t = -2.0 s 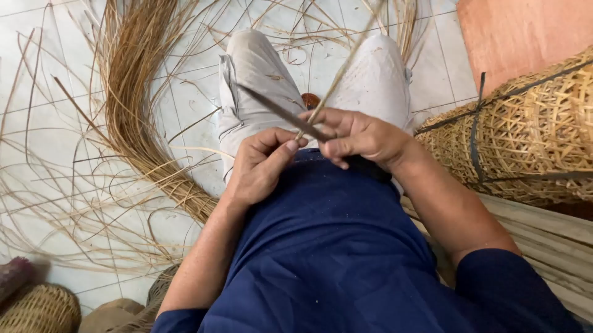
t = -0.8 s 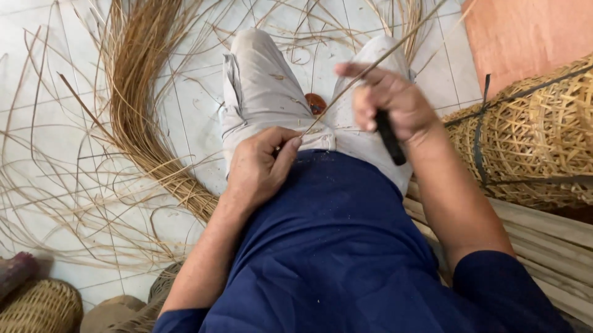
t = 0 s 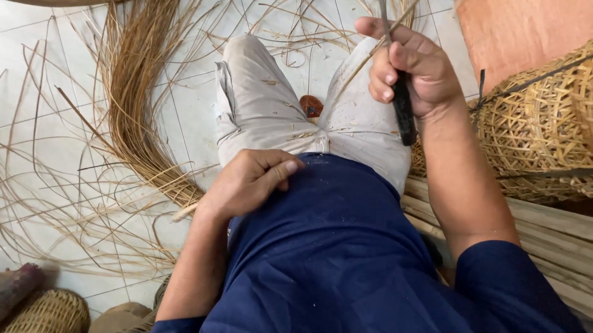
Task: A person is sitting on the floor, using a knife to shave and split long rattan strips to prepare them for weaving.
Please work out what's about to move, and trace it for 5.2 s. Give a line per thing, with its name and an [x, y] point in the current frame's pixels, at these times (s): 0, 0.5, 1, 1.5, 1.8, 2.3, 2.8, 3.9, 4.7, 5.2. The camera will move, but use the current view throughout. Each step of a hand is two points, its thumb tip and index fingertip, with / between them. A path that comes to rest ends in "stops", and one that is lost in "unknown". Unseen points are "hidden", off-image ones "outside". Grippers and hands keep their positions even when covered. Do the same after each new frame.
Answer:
knife with black handle: [394, 63] [389, 82] [315, 151] [312, 149] [310, 158] [341, 126] [357, 110] [369, 103] [339, 126] [332, 118]
long rattan strip being shaved: [357, 70] [308, 123] [302, 121] [302, 122] [308, 114] [313, 122] [319, 113] [330, 100] [326, 106] [321, 110]
left hand: [295, 165]/[304, 172] [288, 144]/[293, 165] [292, 141]/[303, 158] [287, 152]/[300, 170] [295, 155]/[302, 177] [290, 159]/[302, 176] [295, 155]/[304, 174] [287, 143]/[293, 151] [293, 145]/[304, 154] [296, 149]/[297, 149]
right hand: [393, 52]/[361, 26] [395, 71]/[352, 43] [324, 164]/[292, 128] [322, 164]/[293, 131] [325, 171]/[284, 140] [334, 125]/[307, 95] [349, 110]/[324, 77] [365, 97]/[338, 71] [330, 123]/[310, 92] [330, 131]/[303, 92]

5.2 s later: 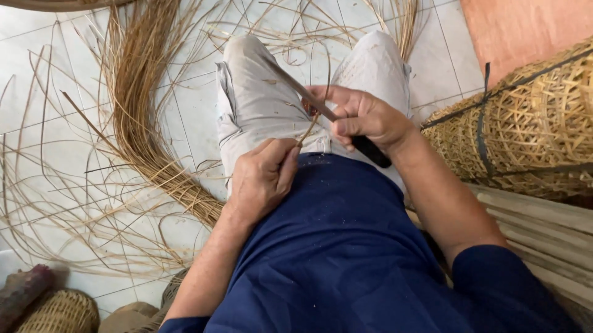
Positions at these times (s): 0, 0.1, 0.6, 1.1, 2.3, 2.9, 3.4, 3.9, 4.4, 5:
knife with black handle: [332, 117] [320, 131] [349, 96] [325, 121] [309, 139] [302, 139] [359, 85] [342, 121] [311, 145] [344, 119]
long rattan strip being shaved: [321, 109] [331, 106] [323, 107] [315, 110] [316, 100] [308, 101] [320, 105] [323, 107] [330, 106] [323, 102]
left hand: [296, 149]/[297, 148] [299, 149]/[300, 146] [290, 149]/[300, 152] [290, 153]/[302, 160] [305, 142]/[316, 139] [301, 145]/[310, 131] [284, 148]/[287, 151] [287, 148]/[296, 153] [296, 146]/[296, 146] [291, 146]/[290, 146]
right hand: [329, 130]/[302, 91] [323, 148]/[295, 118] [344, 99]/[325, 67] [321, 132]/[295, 101] [305, 154]/[283, 102] [300, 155]/[280, 111] [357, 93]/[337, 54] [345, 110]/[323, 69] [322, 152]/[297, 117] [341, 118]/[314, 96]

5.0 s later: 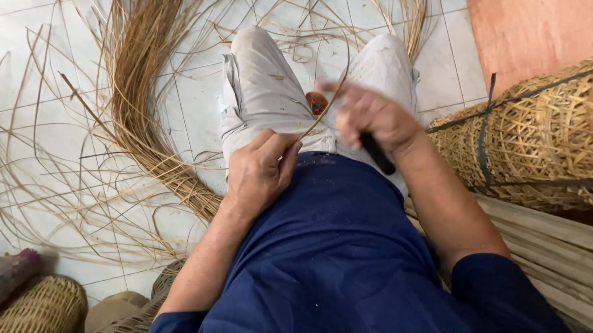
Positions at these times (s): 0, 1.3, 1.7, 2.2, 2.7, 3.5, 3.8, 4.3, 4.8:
knife with black handle: [352, 120] [338, 126] [345, 113] [381, 83] [319, 151] [344, 131] [357, 125] [353, 116] [314, 149]
long rattan strip being shaved: [332, 102] [341, 91] [346, 94] [348, 101] [348, 97] [351, 106] [342, 106] [341, 103] [336, 99]
left hand: [297, 144]/[296, 144] [296, 141]/[300, 138] [298, 141]/[303, 143] [300, 150]/[307, 156] [300, 146]/[309, 154] [301, 155]/[304, 152] [302, 150]/[300, 148] stops
right hand: [349, 119]/[323, 95] [335, 136]/[310, 106] [352, 131]/[322, 93] [385, 96]/[357, 58] [332, 168]/[306, 132] [348, 143]/[326, 112] [356, 125]/[329, 98] [348, 118]/[323, 96] [319, 161]/[296, 131]

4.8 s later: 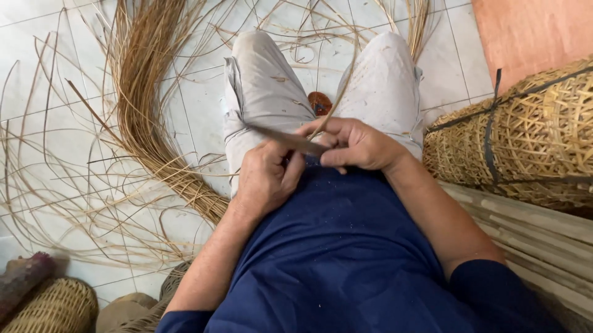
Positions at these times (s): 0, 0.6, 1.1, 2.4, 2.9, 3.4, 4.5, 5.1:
knife with black handle: [317, 150] [313, 147] [309, 142] [310, 146] [305, 142] [303, 144] [301, 146] [300, 140]
long rattan strip being shaved: [337, 100] [330, 92] [334, 90] [325, 102] [318, 103] [322, 100] [307, 95] [316, 93]
left hand: [305, 147]/[298, 149] [311, 144]/[314, 150] [314, 146]/[313, 147] [303, 147]/[302, 145] [300, 146]/[296, 149] [301, 151]/[303, 132] [303, 147]/[301, 137] [303, 150]/[301, 147]
right hand: [321, 162]/[298, 132] [313, 162]/[292, 121] [314, 155]/[297, 119] [304, 159]/[284, 127] [299, 154]/[285, 137] [304, 158]/[286, 127] [306, 156]/[310, 96] [305, 153]/[296, 126]

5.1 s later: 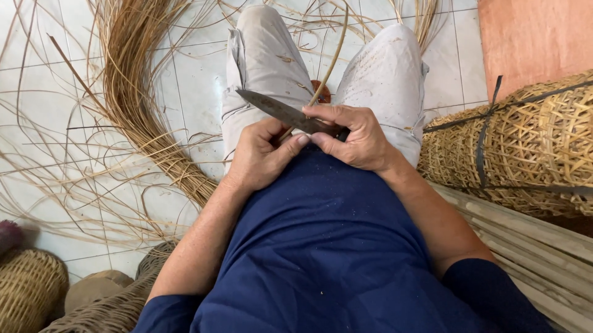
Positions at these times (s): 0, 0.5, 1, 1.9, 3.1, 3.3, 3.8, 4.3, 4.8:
knife with black handle: [306, 122] [385, 90] [342, 114] [329, 116] [380, 75] [322, 123] [409, 61] [408, 88] [340, 161]
long rattan strip being shaved: [328, 74] [319, 72] [312, 56] [327, 66] [342, 77] [350, 77] [367, 68] [382, 73] [380, 70]
left hand: [308, 133]/[306, 130] [294, 131]/[300, 115] [284, 115]/[292, 115] [281, 125]/[292, 135] [295, 133]/[299, 131] [295, 124]/[295, 127] [307, 125]/[310, 124] [311, 149]/[317, 159] [319, 151]/[321, 176]
right hand: [309, 136]/[303, 106] [385, 81]/[383, 57] [338, 124]/[331, 69] [322, 122]/[307, 106] [372, 70]/[357, 26] [326, 138]/[301, 108] [402, 61]/[389, 31] [403, 97]/[390, 52] [343, 185]/[307, 130]

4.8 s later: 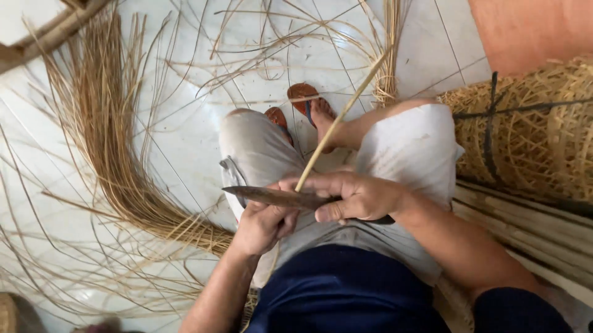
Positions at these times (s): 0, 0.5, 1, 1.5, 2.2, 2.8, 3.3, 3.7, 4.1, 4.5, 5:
knife with black handle: [310, 201] [336, 172] [359, 139] [331, 186] [348, 158] [354, 147] [361, 133] [354, 144] [320, 178] [309, 182] [361, 135]
long rattan strip being shaved: [334, 125] [328, 115] [349, 132] [339, 134] [329, 122] [337, 127] [342, 123] [337, 120] [336, 123] [344, 124] [336, 128]
left hand: [295, 193]/[300, 214] [292, 208]/[299, 206] [306, 186]/[309, 185] [303, 179]/[306, 182] [294, 183]/[303, 187] [299, 177]/[302, 184] [300, 180]/[300, 181] [295, 177]/[301, 178] [296, 174]/[305, 179] [301, 180]/[309, 188] [295, 183]/[306, 186]
right hand: [315, 221]/[281, 178] [333, 178]/[308, 155] [357, 151]/[337, 121] [325, 190]/[306, 163] [343, 151]/[324, 149] [346, 145]/[324, 116] [356, 136]/[337, 105] [345, 144]/[324, 111] [321, 179]/[289, 153] [317, 190]/[292, 167] [356, 137]/[338, 110]

